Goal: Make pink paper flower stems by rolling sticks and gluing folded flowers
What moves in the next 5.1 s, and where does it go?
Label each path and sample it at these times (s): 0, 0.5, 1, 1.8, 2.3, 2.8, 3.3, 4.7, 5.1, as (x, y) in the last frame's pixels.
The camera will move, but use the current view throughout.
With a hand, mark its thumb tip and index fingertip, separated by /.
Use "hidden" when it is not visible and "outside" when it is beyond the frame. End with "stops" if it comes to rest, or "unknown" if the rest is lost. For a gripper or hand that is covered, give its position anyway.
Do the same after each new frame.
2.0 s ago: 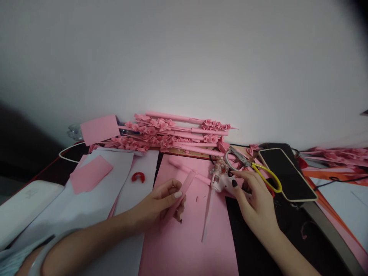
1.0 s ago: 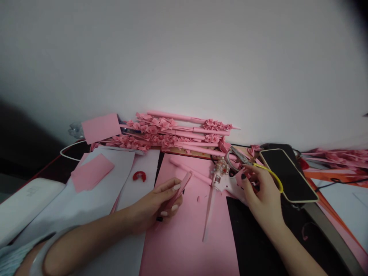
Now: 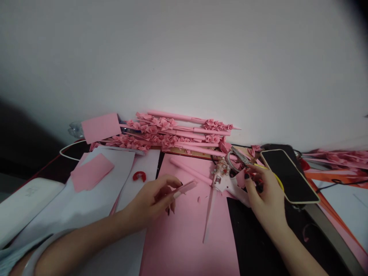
folded pink paper strip: (175, 195) (173, 194) (171, 195) (170, 194) (169, 192) (162, 185) (161, 193) (172, 201) (173, 201)
red and yellow scissors: (254, 166) (254, 166) (254, 166) (253, 167) (254, 169) (259, 167) (262, 172) (216, 211) (216, 212)
small pink paper rectangle: (241, 179) (241, 179) (241, 179) (241, 179) (241, 179) (245, 181) (254, 187) (231, 187) (231, 187)
left hand: (180, 193)/(181, 190) (176, 194)/(182, 192) (175, 194)/(182, 191) (175, 192)/(182, 190) (173, 190)/(179, 188) (173, 173)/(172, 174) (174, 176)/(173, 179) (179, 195)/(179, 194) (180, 195)/(179, 195)
right hand: (248, 177)/(248, 165) (247, 177)/(247, 165) (248, 177)/(247, 165) (252, 176)/(252, 165) (259, 179)/(262, 171) (265, 180)/(266, 168) (259, 181)/(263, 179) (214, 230)/(221, 218) (212, 232)/(223, 224)

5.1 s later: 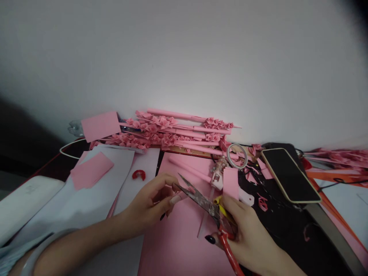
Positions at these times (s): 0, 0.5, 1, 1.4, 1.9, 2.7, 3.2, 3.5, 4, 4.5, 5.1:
folded pink paper strip: (171, 199) (172, 198) (174, 197) (171, 190) (166, 185) (165, 185) (176, 200) (177, 199) (177, 201) stops
red and yellow scissors: (216, 211) (215, 212) (216, 212) (236, 191) (256, 172) stops
left hand: (179, 194)/(178, 193) (179, 192)/(179, 192) (179, 191)/(178, 192) (181, 184)/(177, 185) (172, 181)/(174, 180) (168, 183)/(173, 180) (178, 199)/(184, 198) (179, 198)/(185, 197) (181, 202)/(185, 200) stops
right hand: (212, 231)/(222, 223) (211, 230)/(227, 228) (210, 225)/(227, 228) (229, 200)/(246, 207) (249, 182)/(258, 185) (258, 175)/(263, 168) (209, 206)/(204, 203) (241, 199)/(238, 218) (208, 212)/(205, 204) (232, 193)/(230, 208) (235, 202)/(233, 218)

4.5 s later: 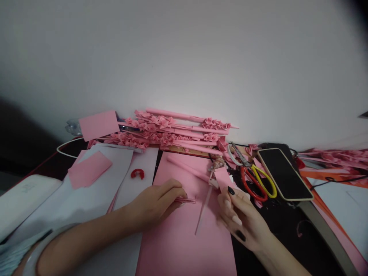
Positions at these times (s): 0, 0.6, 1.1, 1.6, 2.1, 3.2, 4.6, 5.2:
folded pink paper strip: (175, 201) (176, 200) (176, 201) (177, 201) (172, 191) (179, 218) (170, 216) (170, 217)
left hand: (180, 201)/(185, 200) (180, 201)/(185, 199) (180, 201)/(184, 200) (181, 201)/(185, 202) (177, 187)/(177, 186) (193, 224)/(190, 218) (188, 203)/(188, 198) (187, 204)/(189, 196)
right hand: (228, 190)/(227, 205) (231, 198)/(230, 214) (217, 197)/(206, 193) (218, 209)/(217, 218) (227, 193)/(223, 204) (192, 215)/(205, 217) (224, 192)/(231, 210) (270, 176)/(258, 160)

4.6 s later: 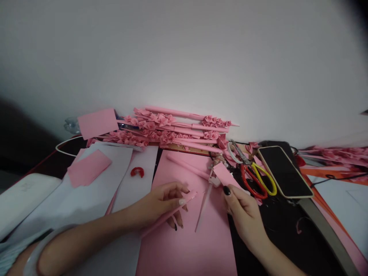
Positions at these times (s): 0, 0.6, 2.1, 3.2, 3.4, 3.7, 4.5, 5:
folded pink paper strip: (170, 214) (170, 215) (169, 214) (171, 213) (172, 213) (176, 214) (174, 205) (171, 224)
left hand: (188, 201)/(188, 196) (187, 201)/(189, 194) (188, 201)/(188, 193) (188, 198)/(189, 196) (188, 197)/(188, 201) (190, 201)/(187, 205) (186, 193)/(182, 198) (187, 215)/(183, 220)
right hand: (225, 190)/(231, 208) (271, 174)/(259, 158) (252, 173)/(240, 175) (212, 205)/(210, 200) (201, 212)/(204, 202) (192, 220)/(207, 213) (212, 204)/(207, 192) (218, 196)/(212, 185)

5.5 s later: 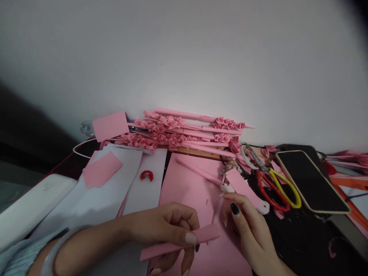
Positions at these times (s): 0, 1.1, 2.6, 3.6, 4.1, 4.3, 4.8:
folded pink paper strip: (180, 242) (192, 226) (194, 219) (194, 217) (188, 208) (186, 210) (180, 220)
left hand: (200, 240)/(196, 241) (193, 229)/(194, 234) (197, 220)/(201, 218) (197, 217)/(200, 218) (197, 209)/(196, 215) (198, 207)/(194, 218) (198, 206)/(193, 219)
right hand: (233, 208)/(223, 198) (212, 226)/(212, 228) (214, 222)/(216, 232) (214, 220)/(218, 233) (219, 217)/(211, 202) (226, 203)/(219, 196) (229, 203)/(233, 219)

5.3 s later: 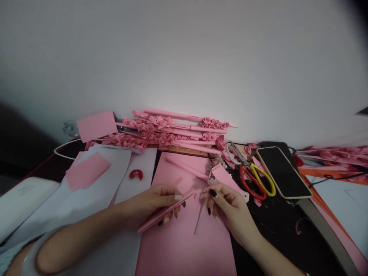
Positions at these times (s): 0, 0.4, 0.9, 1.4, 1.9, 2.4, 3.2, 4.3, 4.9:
folded pink paper strip: (167, 211) (167, 211) (167, 211) (167, 210) (166, 211) (167, 210) (166, 210) (169, 219) (176, 207)
left hand: (183, 197)/(179, 208) (184, 196)/(179, 208) (183, 197)/(179, 207) (183, 196)/(179, 206) (183, 196)/(178, 206) (183, 195)/(179, 207) (182, 195)/(178, 206) (187, 209)/(183, 209) (184, 209)/(187, 211)
right hand: (212, 191)/(208, 194) (211, 193)/(213, 193) (211, 194)/(212, 193) (210, 193)/(209, 190) (211, 202)/(208, 206) (218, 201)/(202, 203) (222, 190)/(208, 203) (199, 212)/(193, 211) (200, 209)/(196, 208)

